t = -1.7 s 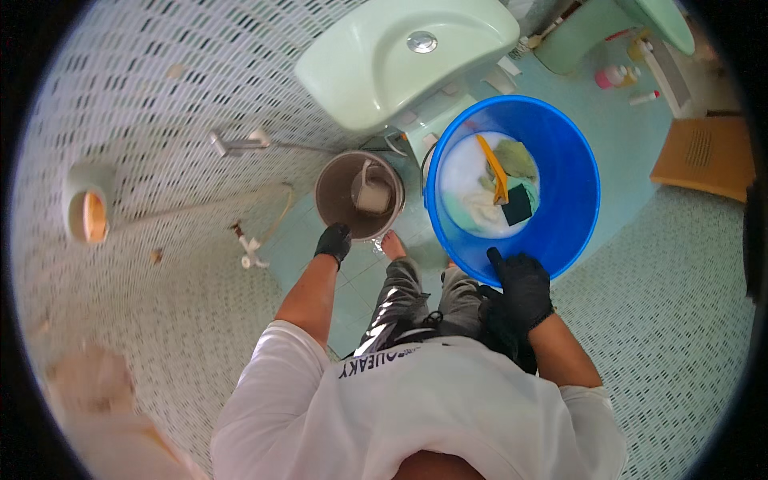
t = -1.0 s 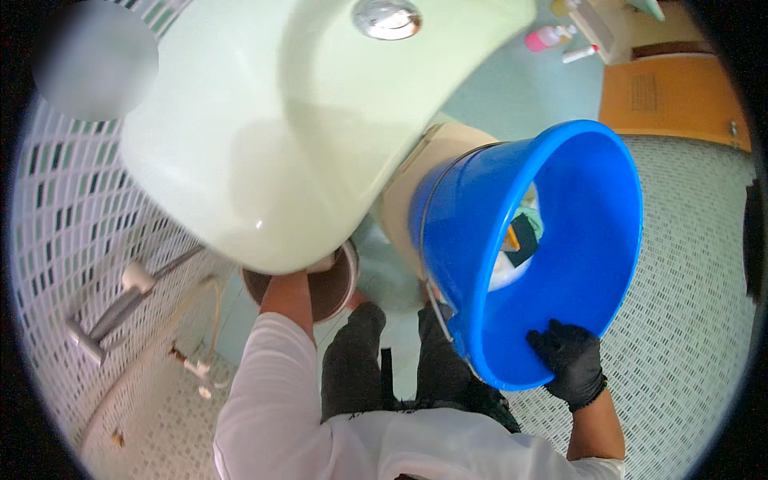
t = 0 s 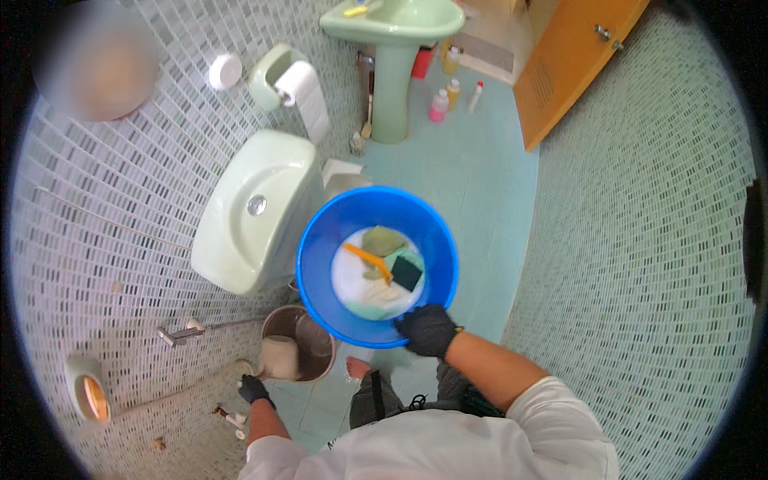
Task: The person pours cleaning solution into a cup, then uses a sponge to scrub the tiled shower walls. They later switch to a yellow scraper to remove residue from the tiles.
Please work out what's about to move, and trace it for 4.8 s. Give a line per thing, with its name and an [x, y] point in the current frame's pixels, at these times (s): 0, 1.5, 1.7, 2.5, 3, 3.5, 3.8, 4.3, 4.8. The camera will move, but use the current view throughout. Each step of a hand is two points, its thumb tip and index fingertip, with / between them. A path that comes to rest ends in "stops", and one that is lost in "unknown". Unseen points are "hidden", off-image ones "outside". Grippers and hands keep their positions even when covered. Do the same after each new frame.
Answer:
beige plastic dipper cup with handle: [278, 358] outside [446, 3] [407, 18] stops
translucent bottle of pale yellow liquid: [451, 60] [451, 60] [451, 60] [451, 60] [451, 60] [449, 61] [451, 70] [471, 56] outside
white bottle cap: [455, 50] [455, 50] [455, 50] [455, 50] [455, 50] [453, 56] [458, 44] [471, 18] outside
left hand: [245, 373]/[243, 371] outside [458, 4]/outside [433, 140]/[408, 148] [496, 101]/[488, 113] [538, 118]/[532, 129] [532, 108]/[534, 117] [483, 61]/[476, 65] outside
right hand: [405, 342]/[399, 326] [586, 178]/[582, 183] [585, 158]/[581, 162] [523, 54]/[524, 60] [489, 54]/[485, 54] [454, 59]/[449, 53] [457, 69]/[452, 65] [482, 53]/[473, 52] outside

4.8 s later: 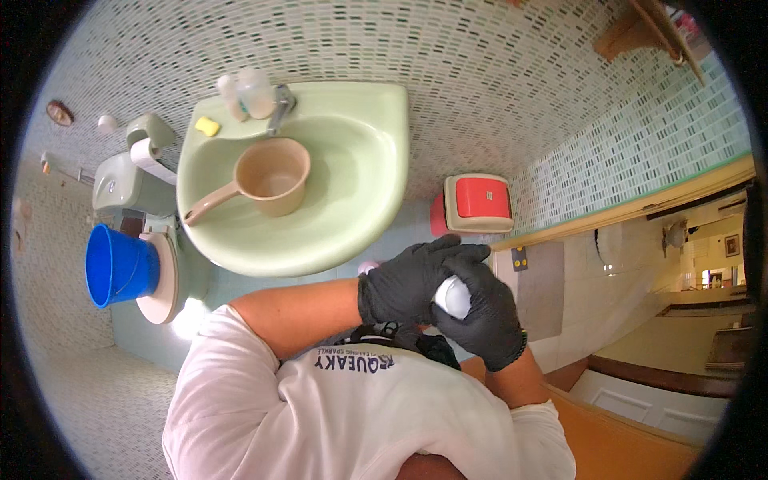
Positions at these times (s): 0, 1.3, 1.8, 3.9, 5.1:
translucent bottle of pale yellow liquid: [452, 305] [380, 183] [366, 187] [357, 188] [361, 202]
white bottle cap: [452, 295] [284, 133] [278, 124] [256, 143] [287, 224]
left hand: [452, 314]/[482, 273] [299, 157]/[307, 94] [269, 138]/[298, 103] [246, 156]/[266, 138] [275, 238]/[296, 184]
right hand: [437, 308]/[445, 262] [440, 193]/[392, 172] [422, 202]/[390, 179] [402, 203]/[385, 178] [394, 206]/[407, 178]

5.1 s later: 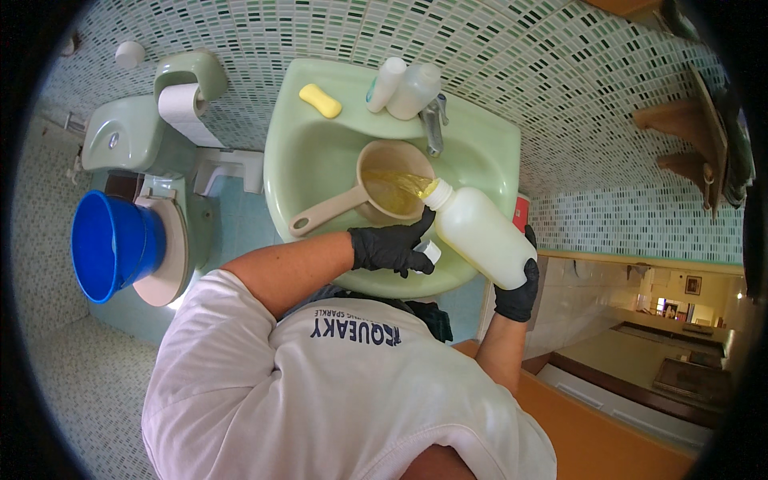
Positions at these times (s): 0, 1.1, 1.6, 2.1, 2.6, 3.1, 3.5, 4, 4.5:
translucent bottle of pale yellow liquid: [480, 234] [487, 229] [524, 279] [537, 318] [535, 330] [488, 278] [441, 244] stops
white bottle cap: [430, 252] [526, 207] [542, 247] [590, 321] [566, 318] [512, 284] [477, 263] [442, 243] [442, 243]
white bottle cap: [424, 273] [424, 273] [424, 273] [424, 273] [424, 273] [424, 273] [424, 273] [424, 273] [455, 287]
left hand: [431, 270]/[432, 207] [527, 204]/[492, 189] [589, 269]/[584, 243] [577, 315]/[578, 299] [551, 327]/[550, 306] [479, 279]/[485, 266] [430, 245]/[437, 232] [428, 256]/[427, 229] [419, 278]/[424, 263]
right hand: [531, 260]/[525, 228] [524, 268]/[512, 236] [543, 314]/[537, 284] [549, 338]/[548, 319] [528, 342]/[523, 324] [479, 330]/[469, 325] [440, 347]/[434, 346] [441, 340]/[435, 339] [442, 351]/[437, 348]

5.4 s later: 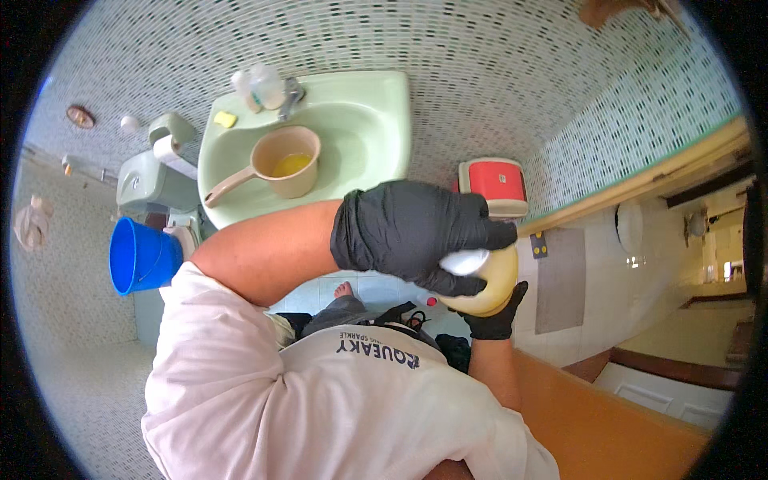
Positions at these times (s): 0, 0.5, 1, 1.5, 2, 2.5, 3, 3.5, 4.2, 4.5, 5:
yellow bottle labeled DEGREASER: [482, 278] [389, 185] [382, 177] [376, 176] [367, 166] [365, 162] [362, 164] [364, 168] [353, 152] [356, 157] [354, 146]
white bottle cap: [464, 258] [311, 128] [293, 118] [298, 115] [285, 118] [246, 95] [257, 107] [262, 117] [288, 113] [253, 102] [272, 98]
left hand: [460, 290]/[508, 236] [295, 161]/[323, 119] [292, 147]/[324, 99] [294, 150]/[329, 101] [283, 139]/[306, 116] [258, 114]/[267, 107] [267, 126]/[278, 120] [278, 125]/[287, 125] [270, 135]/[309, 106] [264, 114]/[295, 90] [279, 118]/[306, 89]
right hand: [426, 286]/[443, 238] [443, 205]/[412, 178] [429, 189]/[411, 172] [426, 194]/[405, 174] [420, 183]/[405, 162] [415, 175]/[399, 157] [404, 173]/[402, 152] [409, 179]/[409, 156] [399, 165]/[391, 144] [408, 172]/[386, 150] [402, 173]/[411, 141]

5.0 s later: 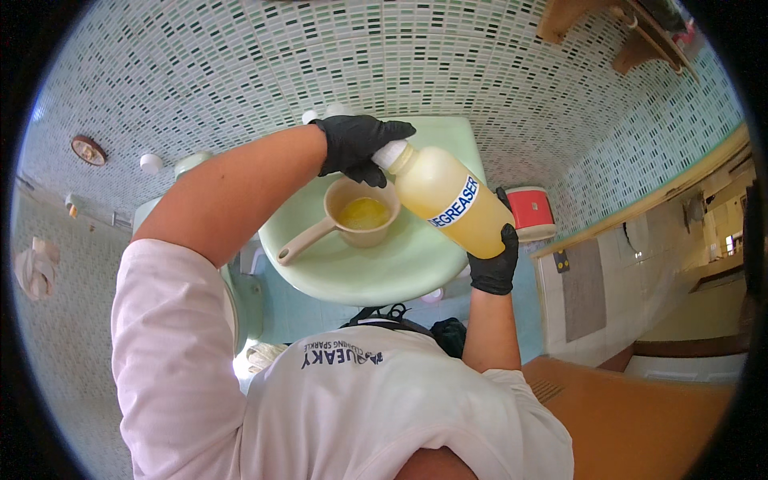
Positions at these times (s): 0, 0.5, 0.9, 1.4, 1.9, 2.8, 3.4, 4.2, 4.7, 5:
beige plastic dipper cup with handle: [362, 211] [362, 211] [362, 211] [362, 211] [362, 211] [362, 211] [362, 211] [362, 211] [344, 207] [346, 207]
yellow bottle labeled DEGREASER: [451, 199] [484, 215] [529, 247] [567, 280] [573, 297] [520, 290] [454, 279] [450, 286] stops
white bottle cap: [389, 152] [494, 176] [576, 227] [613, 267] [603, 268] [517, 279] [485, 283] [454, 287] stops
left hand: [398, 175]/[405, 141] [489, 196]/[517, 152] [583, 231]/[586, 212] [613, 263]/[625, 247] [601, 292]/[597, 268] [516, 289]/[522, 272] [450, 287]/[454, 275] [492, 301]/[494, 288] [309, 226]/[297, 204] [314, 231]/[314, 228]
right hand: [509, 225]/[499, 192] [532, 245]/[512, 215] [567, 279]/[555, 250] [593, 318]/[580, 288] [584, 323]/[573, 298] [517, 312]/[507, 310] [480, 372]/[476, 371] [514, 350]/[517, 342] [529, 300]/[532, 283] [491, 267]/[492, 245]

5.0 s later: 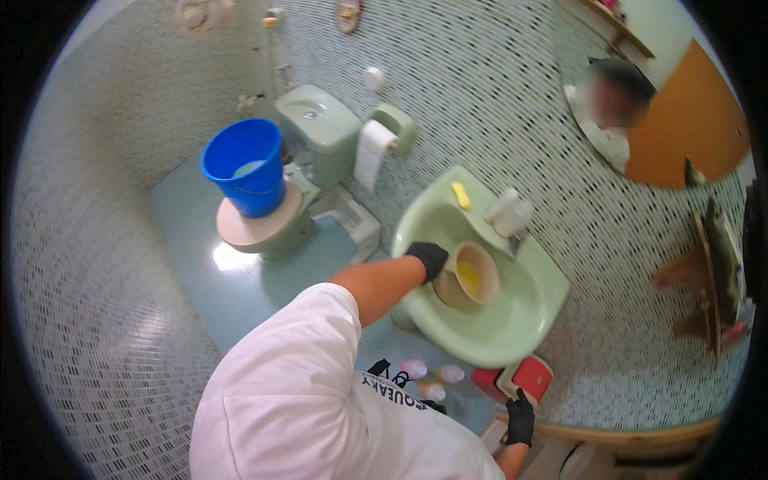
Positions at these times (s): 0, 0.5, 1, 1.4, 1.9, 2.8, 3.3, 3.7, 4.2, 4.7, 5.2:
beige plastic dipper cup with handle: [468, 275] [406, 254] [180, 232] [133, 228] [136, 181] [158, 125] [170, 104] [177, 88] [169, 90] [164, 89] [154, 97]
dark green scouring sponge: hidden hidden hidden hidden [247, 201] [239, 139] [237, 104] [198, 91] [166, 83] [170, 48] [177, 19]
left hand: [435, 265]/[435, 263] [318, 264]/[326, 256] [142, 286]/[142, 274] [110, 275]/[110, 265] [109, 202]/[110, 196] [128, 141]/[131, 136] [140, 117]/[141, 117] [152, 96]/[153, 95] [146, 99]/[147, 98] [141, 98]/[144, 98] [135, 108]/[136, 108]
right hand: [508, 402]/[519, 389] [492, 290]/[496, 261] [300, 215]/[304, 193] [245, 167]/[255, 155] [264, 192]/[270, 190] [263, 188]/[272, 186] [252, 112]/[257, 115] [181, 88]/[182, 88] [171, 82]/[171, 85] [161, 99]/[165, 99] [183, 15]/[183, 14]

